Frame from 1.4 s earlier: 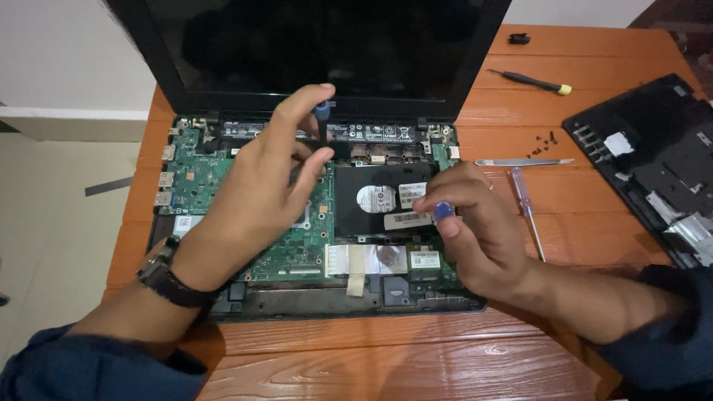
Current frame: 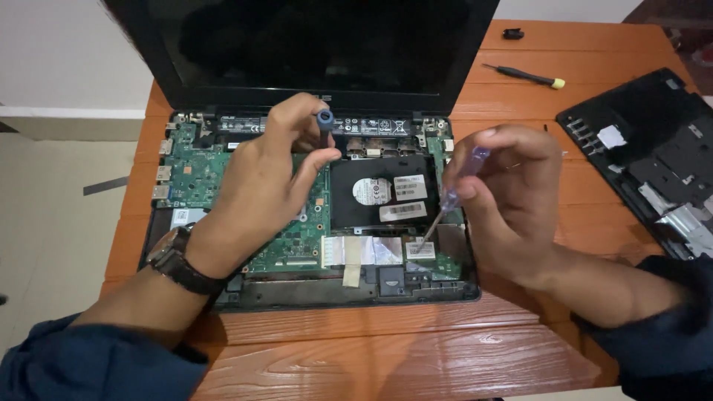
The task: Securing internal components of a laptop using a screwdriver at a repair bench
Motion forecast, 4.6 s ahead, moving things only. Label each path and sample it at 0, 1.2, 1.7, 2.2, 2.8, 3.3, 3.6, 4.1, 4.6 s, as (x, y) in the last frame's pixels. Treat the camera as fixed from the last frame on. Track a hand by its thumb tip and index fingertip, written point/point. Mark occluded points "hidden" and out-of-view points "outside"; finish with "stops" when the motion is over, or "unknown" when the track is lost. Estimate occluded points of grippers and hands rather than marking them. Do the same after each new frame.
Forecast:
black screwdriver with blue cap: (324, 133) (325, 136) (323, 133) (319, 125) (310, 120) (311, 120) (325, 124) stops
clear purple-handled screwdriver: (452, 197) (459, 187) (458, 188) (462, 184) (465, 180) (481, 195) (491, 191) (466, 180) (465, 180)
left hand: (333, 157)/(317, 100) (323, 164)/(332, 92) (321, 163)/(329, 93) (305, 133)/(319, 80) (302, 124)/(312, 90) (301, 127)/(305, 102) (321, 145)/(321, 96) (323, 158)/(322, 86) (325, 156)/(315, 89)
right hand: (464, 179)/(485, 147) (478, 170)/(490, 145) (475, 177)/(482, 157) (489, 160)/(487, 145) (501, 146)/(472, 146) (567, 142)/(511, 200) (534, 145)/(495, 202) (463, 169)/(431, 176) (456, 175)/(439, 178)

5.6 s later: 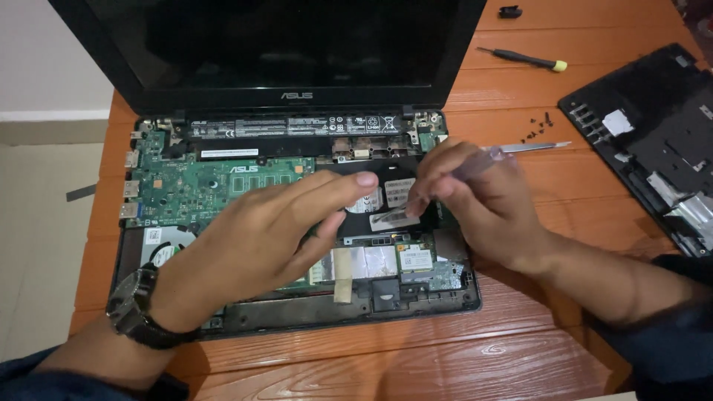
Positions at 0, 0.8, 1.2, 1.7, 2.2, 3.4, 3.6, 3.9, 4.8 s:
black screwdriver with blue cap: hidden (265, 114) (282, 123) (286, 126) (289, 127) (322, 150) (308, 151) (286, 123) (203, 95)
clear purple-handled screwdriver: (457, 176) (451, 180) (450, 180) (450, 185) (449, 185) (445, 187) (430, 196) (383, 188) (267, 144)
left hand: (338, 220)/(367, 178) (286, 140)/(230, 65) (302, 150)/(261, 83) (302, 155)/(267, 86) (302, 155)/(271, 88) (321, 172)/(313, 151) (322, 168)/(293, 170) (306, 144)/(282, 149) (211, 119)/(209, 141)
right hand: (441, 179)/(422, 190) (451, 168)/(434, 183) (448, 169)/(434, 182) (452, 175)/(435, 186) (450, 175)/(434, 188) (444, 182)/(440, 155) (428, 188)/(437, 149) (390, 184)/(389, 144) (264, 138)/(251, 111)

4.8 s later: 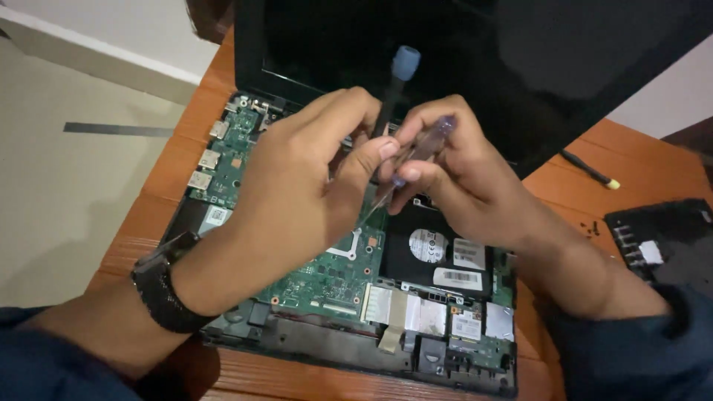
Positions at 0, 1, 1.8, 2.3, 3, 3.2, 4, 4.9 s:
black screwdriver with blue cap: (385, 111) (381, 105) (392, 123) (397, 126) (401, 128) (403, 128) stops
clear purple-handled screwdriver: (405, 174) (409, 191) (402, 200) (404, 207) (393, 241) (397, 243) (404, 252) (407, 244)
left hand: (382, 136)/(365, 153) (377, 135)/(388, 127) (383, 149)/(398, 147) (387, 154)/(398, 151) (382, 157)/(398, 148) (384, 158)/(397, 151) (386, 159)/(398, 152) (389, 157)/(400, 157)
right hand: (407, 167)/(402, 138) (409, 194)/(407, 158) (401, 214)/(400, 173) (405, 217)/(400, 181) (396, 258)/(384, 219) (398, 259)/(384, 222) (402, 269)/(386, 244) (424, 233)/(389, 215)

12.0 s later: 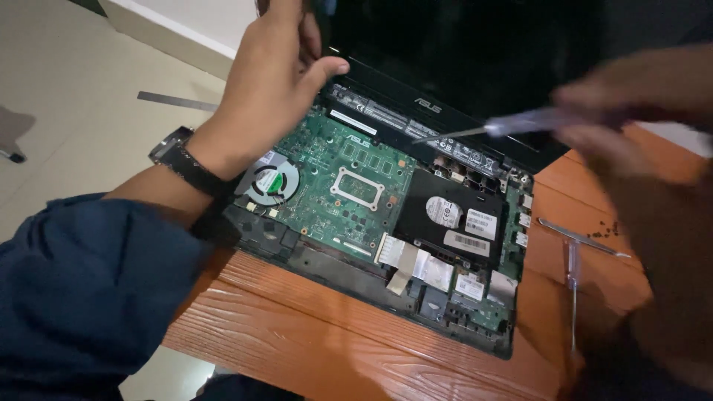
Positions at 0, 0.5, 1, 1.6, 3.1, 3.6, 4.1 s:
clear purple-handled screwdriver: (501, 126) (446, 104) (411, 101) (419, 111) (405, 95) (406, 96) (416, 90)
left hand: (345, 64)/(321, 28) (346, 65)/(345, 10) (338, 66)/(345, 11) (349, 62)/(323, 47) unknown
right hand: (539, 116)/(560, 91) (470, 90)/(494, 51) (429, 85)/(443, 50) (439, 107)/(447, 84) (426, 60)/(422, 32) (422, 59)/(411, 40) (446, 41)/(421, 37)

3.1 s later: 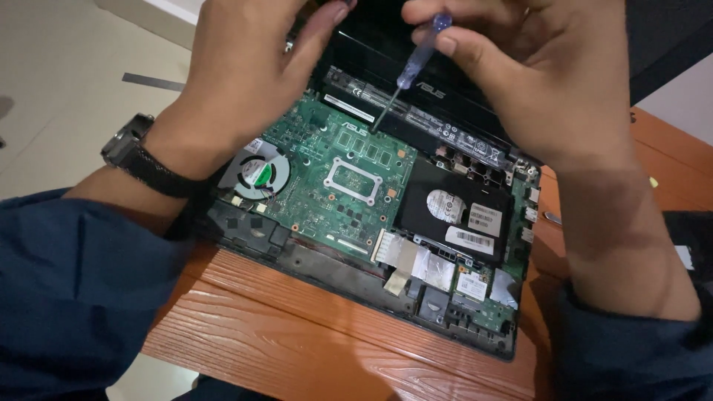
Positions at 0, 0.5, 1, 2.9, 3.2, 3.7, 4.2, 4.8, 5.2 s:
black screwdriver with blue cap: hidden (342, 5) (349, 6) (362, 13) (350, 12) (347, 7) (350, 13) (357, 19) (342, 3)
right hand: (434, 34)/outside (429, 32)/(417, 9) (458, 11)/(428, 7) (404, 57)/(429, 7) (419, 52)/(443, 1) (434, 51)/(455, 16) (433, 56)/(458, 20) (434, 55)/(462, 21) (432, 55)/(465, 20)

